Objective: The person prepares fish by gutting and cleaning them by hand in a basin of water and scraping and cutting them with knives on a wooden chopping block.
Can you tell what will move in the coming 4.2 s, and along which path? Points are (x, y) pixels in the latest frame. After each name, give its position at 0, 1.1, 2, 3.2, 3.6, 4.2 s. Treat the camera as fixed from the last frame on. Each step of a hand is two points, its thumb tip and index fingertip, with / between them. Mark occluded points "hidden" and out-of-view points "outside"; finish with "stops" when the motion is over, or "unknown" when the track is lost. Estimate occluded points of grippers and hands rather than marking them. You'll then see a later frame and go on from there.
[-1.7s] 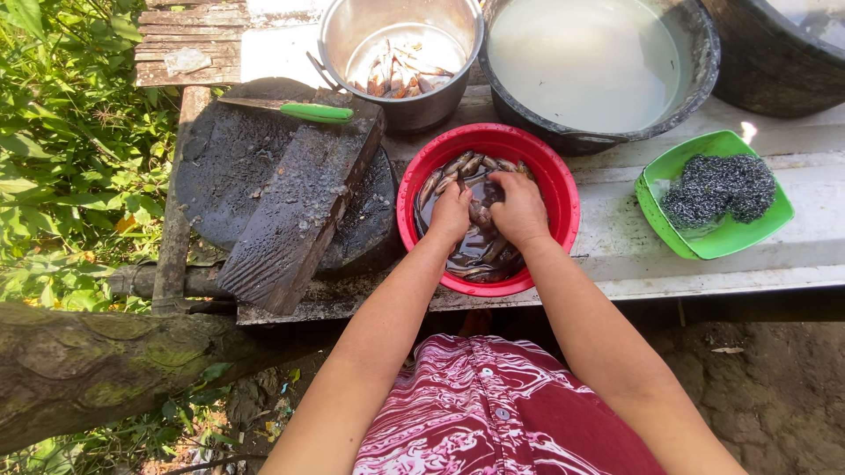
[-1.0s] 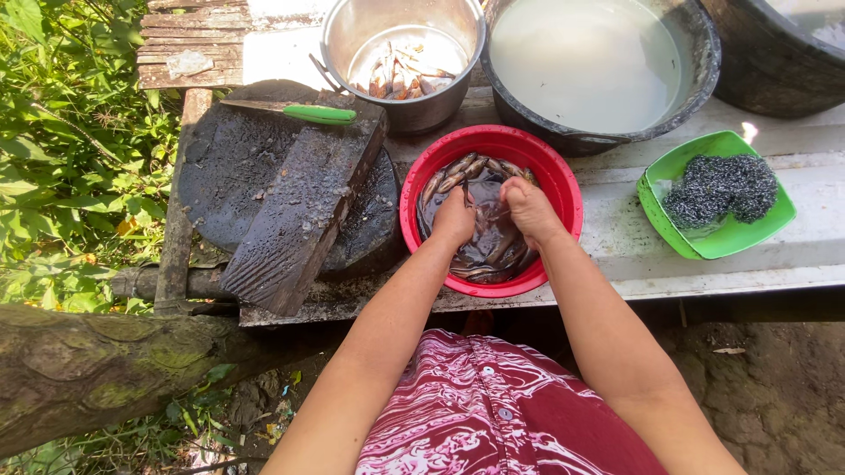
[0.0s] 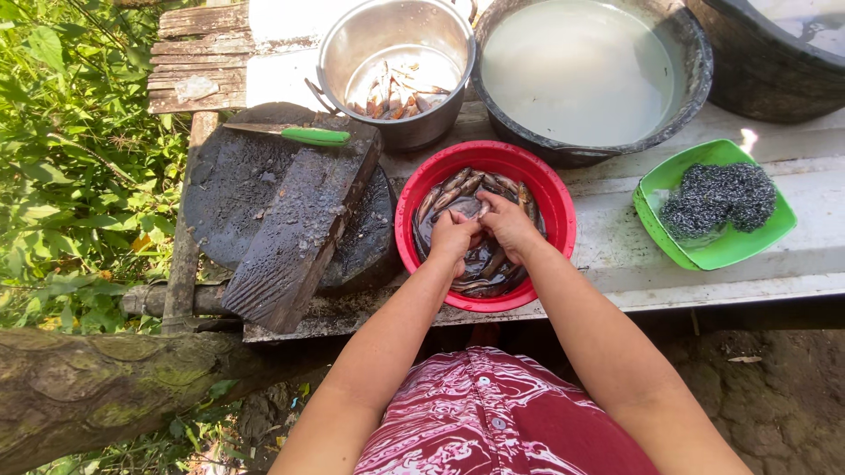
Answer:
left hand: (479, 223)/(466, 218) (491, 232)/(491, 209) (491, 234)/(493, 218) (486, 226)/(490, 220) (495, 230)/(491, 222) (486, 221)/(484, 217)
right hand: (479, 217)/(476, 193) (492, 216)/(490, 204) (496, 218)/(496, 208) (502, 219)/(499, 204) (496, 218)/(496, 215) (497, 205)/(499, 202)

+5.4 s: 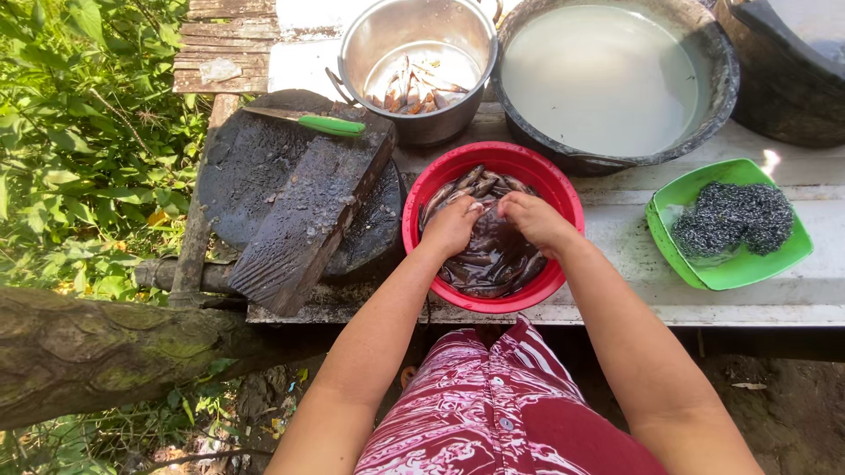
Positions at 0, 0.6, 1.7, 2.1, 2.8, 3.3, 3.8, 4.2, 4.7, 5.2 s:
small pale fish: (486, 207) (475, 207) (478, 218) (485, 217) (476, 221) (488, 223) (485, 216) (499, 173) (410, 98) hidden
left hand: (477, 211)/(475, 206) (467, 198)/(463, 196) (481, 223)/(487, 221) (480, 227)/(487, 230) (470, 195)/(490, 217) (471, 196)/(492, 229) (488, 217)/(474, 224) (466, 197)/(464, 203) (522, 212)/(538, 203) (500, 197)/(497, 187)
right hand: (504, 209)/(500, 217) (482, 215)/(473, 216) (486, 210)/(479, 206) (494, 206)/(494, 208) (482, 223)/(480, 214) (499, 204)/(498, 208) (493, 212)/(484, 204) (521, 158)/(517, 159) (516, 126)/(507, 121) (504, 132)/(501, 128)

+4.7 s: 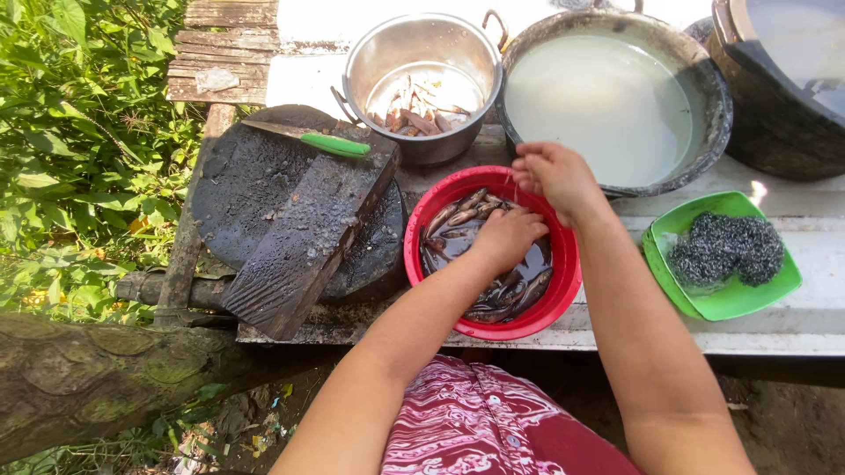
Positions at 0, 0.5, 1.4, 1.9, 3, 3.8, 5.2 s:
green-handled knife: (305, 136) (305, 136) (304, 113) (380, 199) (278, 184) (320, 180) (294, 203)
small brown fish: hidden (518, 215) (303, 194) (240, 219) (290, 244) (313, 210) (303, 221)
left hand: (528, 240)/(545, 231) (508, 226)/(505, 215) (295, 220)/(283, 194) (241, 238)/(222, 221) (283, 258)/(267, 232) (309, 231)/(304, 207) (308, 234)/(293, 218)
right hand: (528, 156)/(517, 150) (517, 164)/(513, 159) (336, 146)/(336, 147) (417, 237)/(398, 198) (441, 252)/(430, 219) (340, 182)/(328, 153) (318, 214)/(300, 176)

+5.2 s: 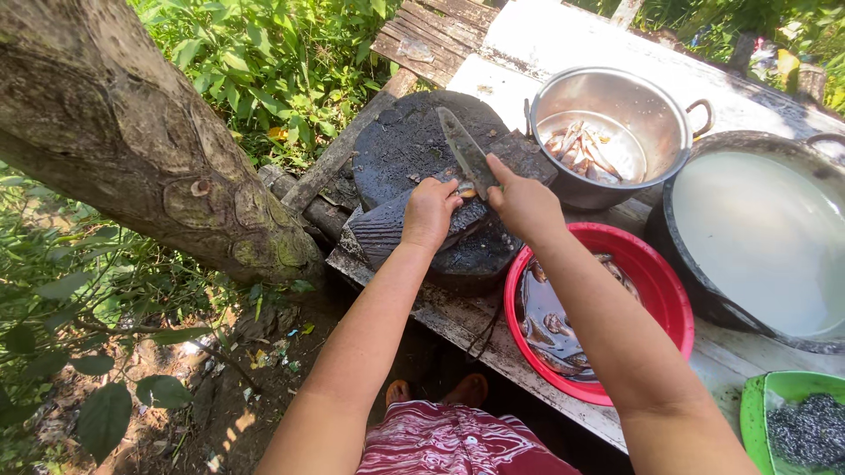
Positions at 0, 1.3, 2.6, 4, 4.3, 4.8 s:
green-handled knife: (479, 172) (474, 184) (478, 184) (479, 184) (483, 188) (532, 193)
small brown fish: (463, 190) (459, 202) (460, 191) (462, 195) (466, 198) (488, 181)
left hand: (461, 202)/(456, 183) (459, 209)/(450, 197) (461, 196)/(454, 187) (469, 205)/(456, 193) (472, 207)/(455, 195) (475, 185)/(476, 176)
right hand: (491, 190)/(491, 154) (489, 196)/(473, 164) (488, 209)/(499, 169) (497, 210)/(497, 168) (497, 215)/(497, 173) (534, 212)/(547, 174)

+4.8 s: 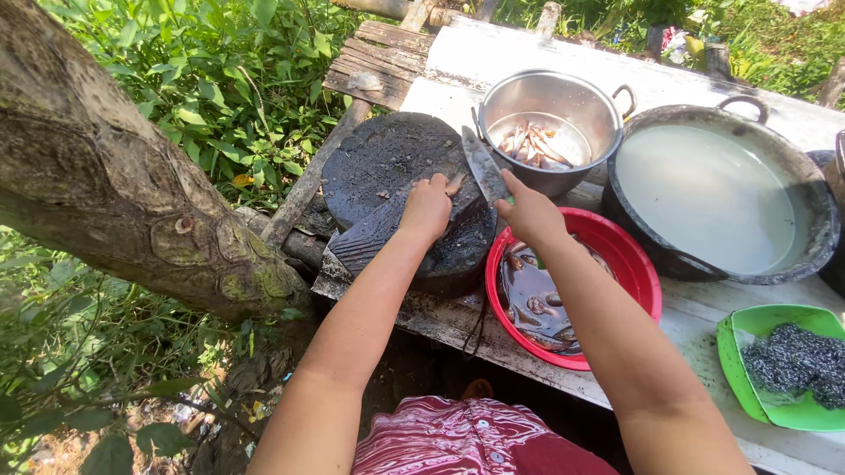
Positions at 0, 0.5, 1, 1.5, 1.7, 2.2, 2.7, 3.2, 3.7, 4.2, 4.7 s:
green-handled knife: (494, 189) (467, 174) (471, 165) (462, 165) (458, 167) (443, 193) (458, 183) (465, 173) (457, 174) (442, 186) (446, 193)
small brown fish: (453, 185) (437, 185) (443, 181) (442, 182) (437, 184) (427, 197) (429, 191) (440, 188) (436, 190) (428, 192) (427, 195)
left hand: (441, 190)/(440, 181) (425, 202)/(429, 182) (426, 200)/(435, 181) (425, 200)/(436, 182) (431, 202)/(430, 180) (430, 203)/(426, 195) (429, 202)/(423, 182) (431, 205)/(428, 195) (428, 204)/(425, 194) (431, 195)/(428, 186) (426, 200)/(425, 191)
right hand: (499, 206)/(505, 169) (473, 188)/(473, 152) (477, 176)/(478, 142) (476, 179)/(471, 146) (469, 182)/(467, 146) (458, 212)/(455, 171) (467, 201)/(465, 163) (474, 190)/(459, 158) (472, 189)/(457, 157) (453, 208)/(456, 166) (452, 213)/(461, 172)

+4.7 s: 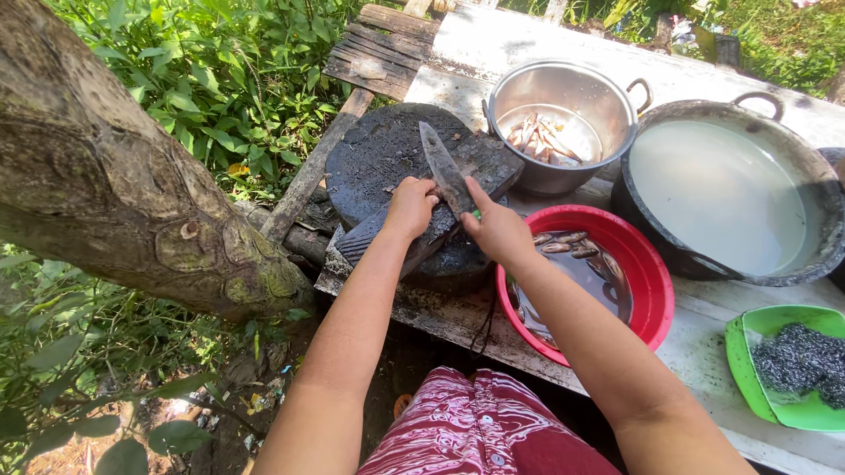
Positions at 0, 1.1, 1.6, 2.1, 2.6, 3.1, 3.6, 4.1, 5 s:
green-handled knife: (458, 194) (467, 190) (502, 172) (489, 192) (515, 181) (514, 204) (498, 210) (559, 206) (506, 226)
small brown fish: (437, 194) (451, 201) (469, 182) (465, 190) (466, 186) (470, 175) (462, 180) (467, 175) (455, 171)
left hand: (436, 199)/(435, 191) (441, 206)/(446, 201) (456, 203)/(463, 184) (461, 204)/(452, 198) (460, 203)/(455, 195) (459, 202)/(457, 196) (454, 191)/(449, 181) (448, 180)/(445, 170) (458, 195)/(451, 181)
right hand: (465, 214)/(475, 173) (480, 207)/(470, 170) (512, 195)/(509, 156) (498, 204)/(497, 170) (528, 198)/(506, 170) (539, 220)/(518, 189) (513, 231)/(507, 192) (565, 243)/(567, 193) (512, 249)/(512, 207)

